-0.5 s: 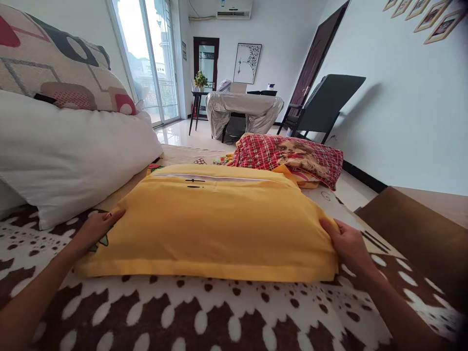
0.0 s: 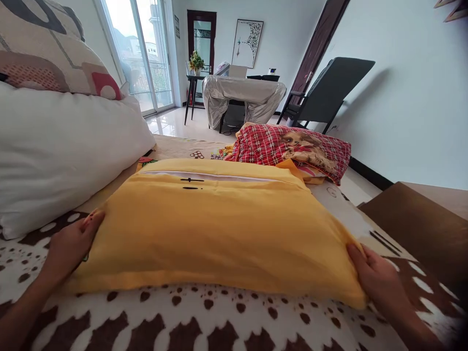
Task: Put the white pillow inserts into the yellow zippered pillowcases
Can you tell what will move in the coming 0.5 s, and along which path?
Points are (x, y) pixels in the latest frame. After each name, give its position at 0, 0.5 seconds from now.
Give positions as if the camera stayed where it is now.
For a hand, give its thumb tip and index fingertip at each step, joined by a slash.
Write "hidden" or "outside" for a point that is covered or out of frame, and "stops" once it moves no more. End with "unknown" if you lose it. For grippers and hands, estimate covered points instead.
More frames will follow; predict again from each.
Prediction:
pillow in yellow zippered pillowcase: (216, 224) (226, 222)
right hand: (343, 245)/(340, 249) (309, 193)/(311, 181)

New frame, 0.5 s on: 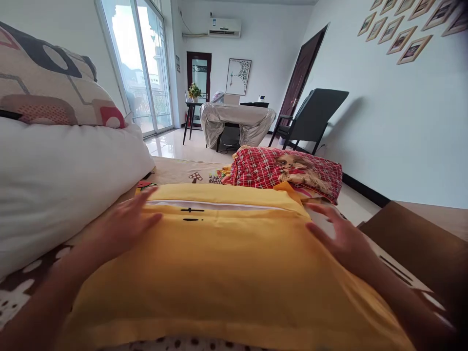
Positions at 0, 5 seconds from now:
pillow in yellow zippered pillowcase: (227, 253) (199, 242)
right hand: (308, 222)/(308, 208) (344, 165)/(347, 173)

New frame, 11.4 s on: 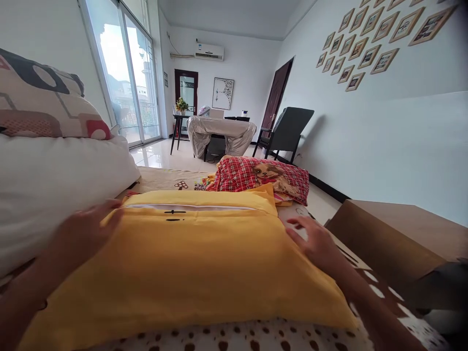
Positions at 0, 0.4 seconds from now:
pillow in yellow zippered pillowcase: (197, 258) (204, 241)
right hand: (287, 228)/(286, 224) (232, 213)/(227, 215)

